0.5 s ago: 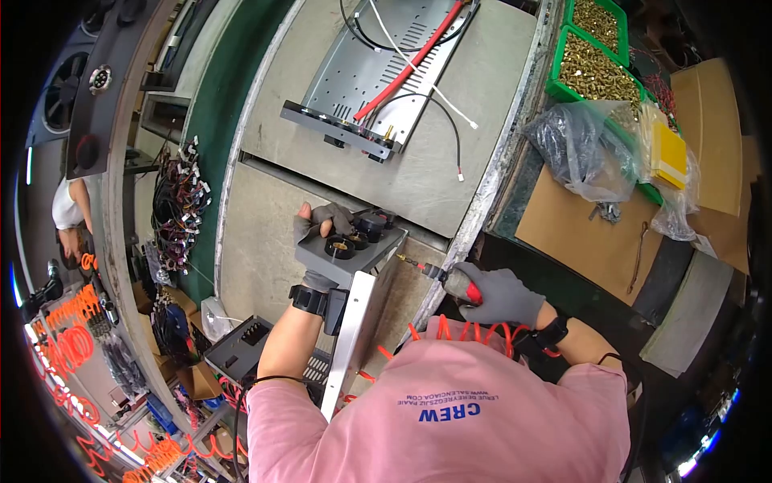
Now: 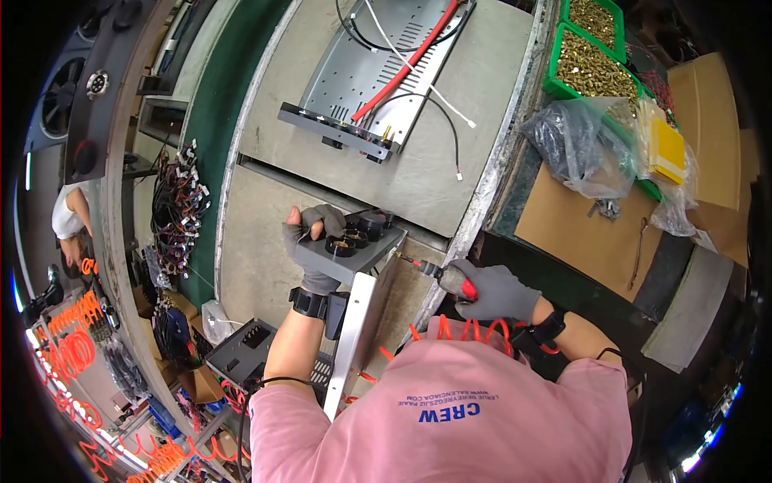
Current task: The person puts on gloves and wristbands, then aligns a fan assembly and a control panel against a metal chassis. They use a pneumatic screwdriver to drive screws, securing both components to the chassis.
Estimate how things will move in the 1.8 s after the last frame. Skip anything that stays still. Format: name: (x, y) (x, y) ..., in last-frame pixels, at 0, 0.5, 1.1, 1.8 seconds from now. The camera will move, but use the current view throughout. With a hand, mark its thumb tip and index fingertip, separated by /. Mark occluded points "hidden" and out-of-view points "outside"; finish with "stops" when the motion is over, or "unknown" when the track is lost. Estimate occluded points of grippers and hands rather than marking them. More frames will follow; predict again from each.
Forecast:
left hand: (292, 208)/(316, 239) (299, 216)/(319, 238) (311, 217)/(327, 241) (311, 220)/(328, 241)

